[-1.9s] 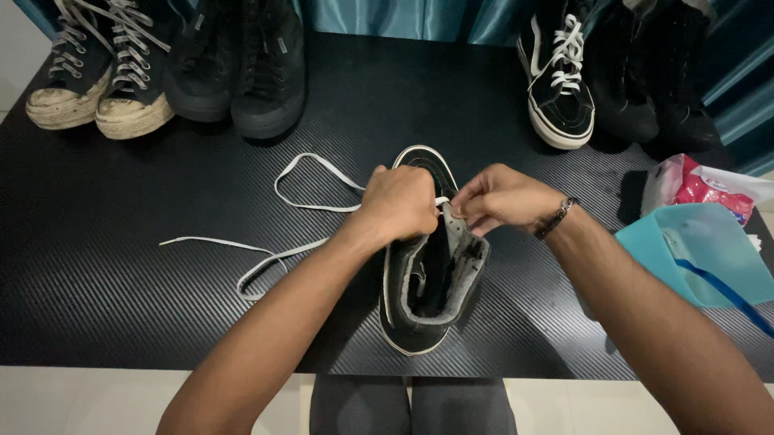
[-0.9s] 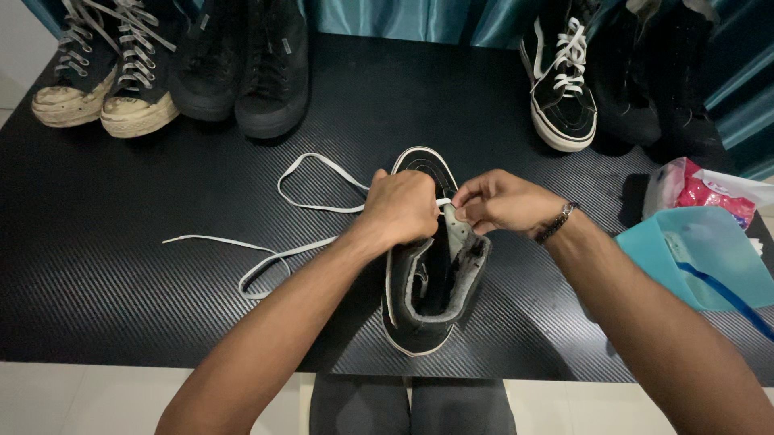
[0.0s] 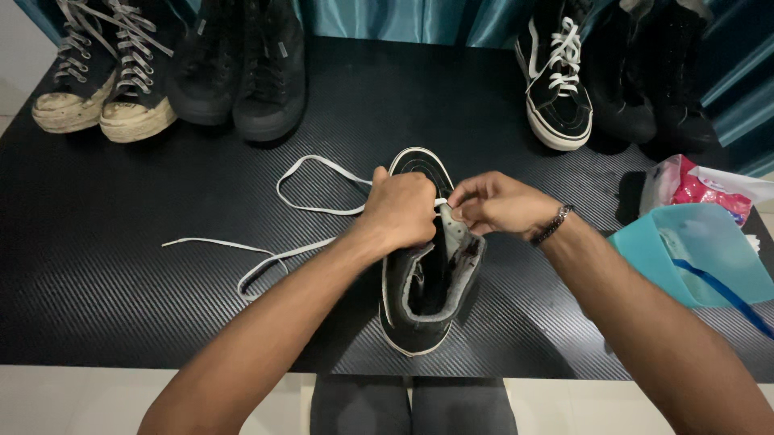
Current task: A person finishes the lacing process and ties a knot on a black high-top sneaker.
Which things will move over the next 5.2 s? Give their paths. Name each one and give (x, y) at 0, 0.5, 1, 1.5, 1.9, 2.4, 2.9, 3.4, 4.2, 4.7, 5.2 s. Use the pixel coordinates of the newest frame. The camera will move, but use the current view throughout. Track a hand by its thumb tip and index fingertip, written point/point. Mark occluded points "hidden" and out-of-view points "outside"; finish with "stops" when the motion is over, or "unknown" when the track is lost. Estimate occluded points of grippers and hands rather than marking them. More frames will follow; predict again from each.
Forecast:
black high-top sneaker with white sole: (427, 257) (429, 258) (429, 258) (429, 257) (428, 257) (427, 257) (427, 257) (434, 251) (428, 235) stops
white shoelace: (439, 203) (438, 202) (438, 202) (439, 200) (441, 201) (441, 201) (444, 205) (443, 196) (441, 183) stops
left hand: (430, 219)/(421, 214) (426, 220)/(420, 215) (429, 216)/(421, 220) (431, 218)/(429, 219) (437, 210)/(434, 220) (437, 210)/(428, 211) (441, 209)/(429, 215) (439, 192)/(436, 199) (433, 185)/(426, 191) stops
right hand: (453, 215)/(445, 213) (456, 214)/(446, 213) (456, 213)/(445, 213) (457, 207)/(448, 209) (452, 224)/(447, 208) (457, 215)/(451, 213) (474, 217)/(470, 218) (453, 203)/(453, 208) (472, 198)/(466, 206) (453, 189)/(454, 193) (525, 206)/(528, 221)

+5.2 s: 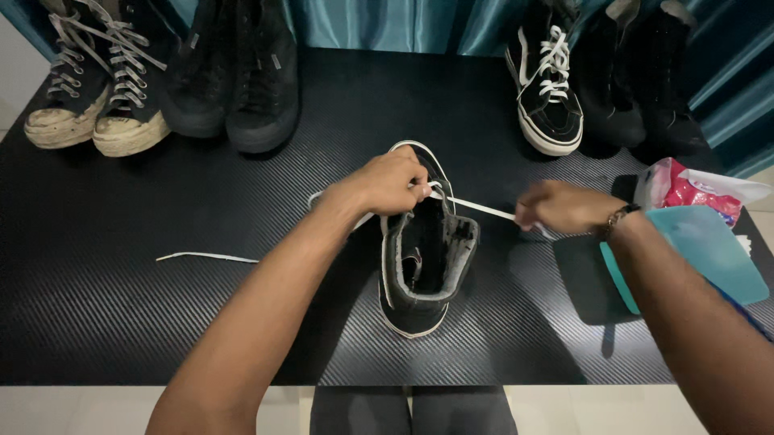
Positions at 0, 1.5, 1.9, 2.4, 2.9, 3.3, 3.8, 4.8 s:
left hand: (426, 191)/(418, 201) (424, 184)/(422, 187) (424, 181)/(425, 177) (427, 182)/(428, 179) (422, 183)/(419, 185) (425, 181)/(424, 184) (425, 182)/(427, 181) (417, 184)/(417, 187)
right hand: (519, 213)/(523, 228) (467, 206)/(467, 211) (482, 212)/(481, 220) (447, 202)/(449, 204) (522, 225)/(530, 235) (454, 205)/(451, 208) (512, 220)/(512, 232) (495, 210)/(495, 225)

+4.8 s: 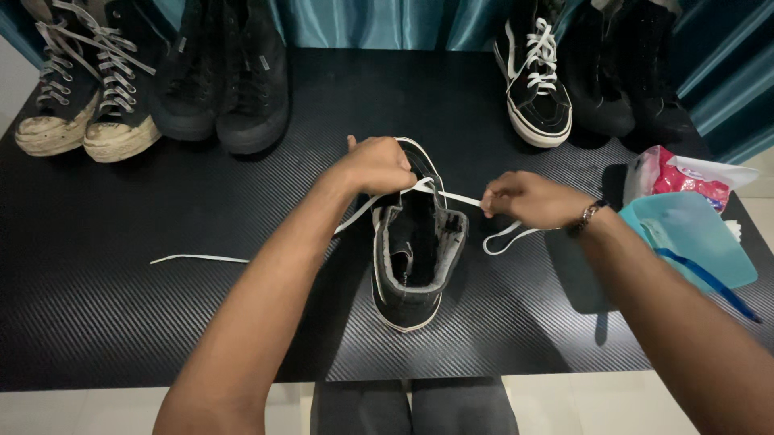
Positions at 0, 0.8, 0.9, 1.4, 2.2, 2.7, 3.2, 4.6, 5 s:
left hand: (407, 180)/(407, 182) (391, 184)/(395, 184) (388, 186)/(392, 184) (389, 187)/(388, 181) (394, 193)/(389, 191) (375, 195)/(369, 202) (390, 188)/(379, 205) (411, 139)/(417, 140) (463, 121)/(462, 137)
right hand: (485, 203)/(485, 217) (445, 203)/(439, 194) (444, 205)/(439, 197) (441, 205)/(440, 200) (452, 205)/(448, 199) (446, 200)/(441, 202) (445, 202)/(446, 212) (547, 113)/(555, 158) (524, 132)/(537, 167)

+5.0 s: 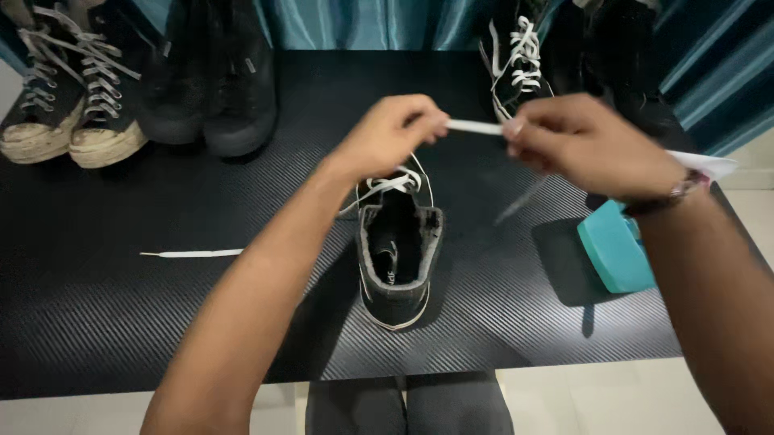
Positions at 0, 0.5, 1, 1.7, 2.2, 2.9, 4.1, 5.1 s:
white shoelace: (399, 179) (397, 179) (395, 186) (397, 183) (381, 186) stops
left hand: (444, 118)/(444, 133) (376, 158)/(364, 171) (266, 198)/(249, 190) (375, 201)/(379, 206) (359, 200)/(361, 180) (362, 202)/(355, 180) (367, 194)/(370, 191) (354, 201)/(364, 199)
right hand: (502, 127)/(517, 162) (661, 13)/(648, 33) (513, 73)/(508, 78) (410, 168)/(399, 163) (393, 193)/(387, 185) (379, 198)/(387, 198) (375, 204)/(385, 207) (382, 196)/(386, 203)

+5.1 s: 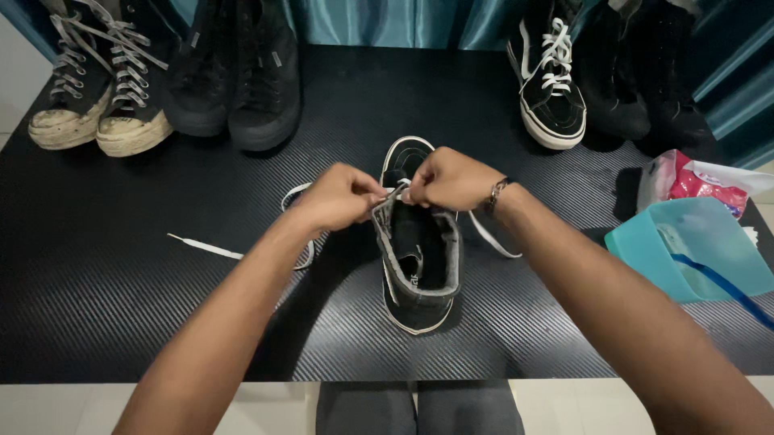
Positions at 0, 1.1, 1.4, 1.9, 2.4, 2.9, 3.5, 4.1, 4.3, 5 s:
left hand: (379, 201)/(388, 200) (360, 204)/(365, 214) (302, 243)/(308, 264) (370, 209)/(370, 205) (350, 213)/(354, 233) (359, 211)/(359, 204) (375, 202)/(369, 213) (313, 247)/(316, 252) (370, 209)/(374, 196) (375, 212)/(374, 206)
right hand: (409, 198)/(412, 205) (419, 188)/(417, 202) (423, 189)/(420, 201) (410, 186)/(411, 202) (414, 194)/(418, 206) (403, 192)/(417, 212) (417, 201)/(432, 207) (415, 196)/(425, 215) (416, 193)/(419, 213) (435, 159)/(427, 168)

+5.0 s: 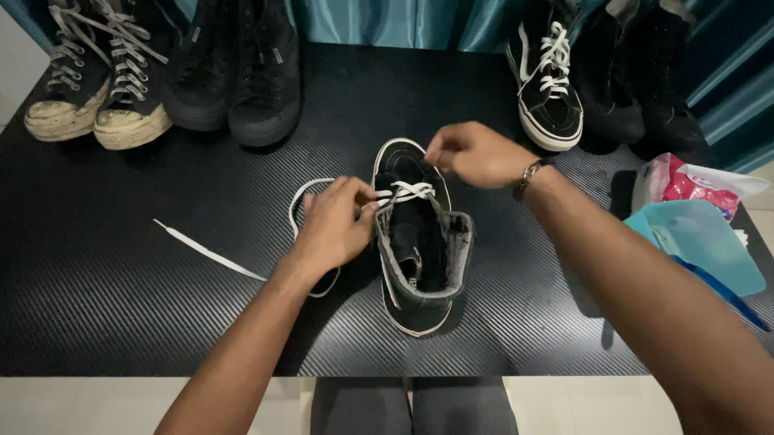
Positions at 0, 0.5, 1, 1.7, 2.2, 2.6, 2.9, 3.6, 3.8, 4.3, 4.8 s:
white shoelace: (408, 192) (406, 191) (408, 192) (397, 193) (389, 195) (389, 196) (404, 192) (406, 195) (404, 191) (404, 193) (370, 186)
left hand: (375, 209)/(374, 203) (372, 216)/(377, 207) (378, 213)/(379, 207) (376, 217)/(381, 206) (379, 205)/(385, 197) (380, 208)/(378, 212) (380, 203)/(378, 198) (354, 194)/(351, 201) (377, 211)/(376, 195) (351, 199)/(354, 194) (321, 176)/(311, 179)
right hand: (435, 156)/(427, 166) (419, 196)/(428, 191) (435, 194)/(438, 193) (410, 203)/(410, 197) (398, 206)/(398, 198) (417, 202)/(412, 203) (428, 212)/(429, 200) (437, 215)/(438, 196) (434, 220)/(437, 198) (429, 213)/(435, 195) (373, 189)/(368, 189)

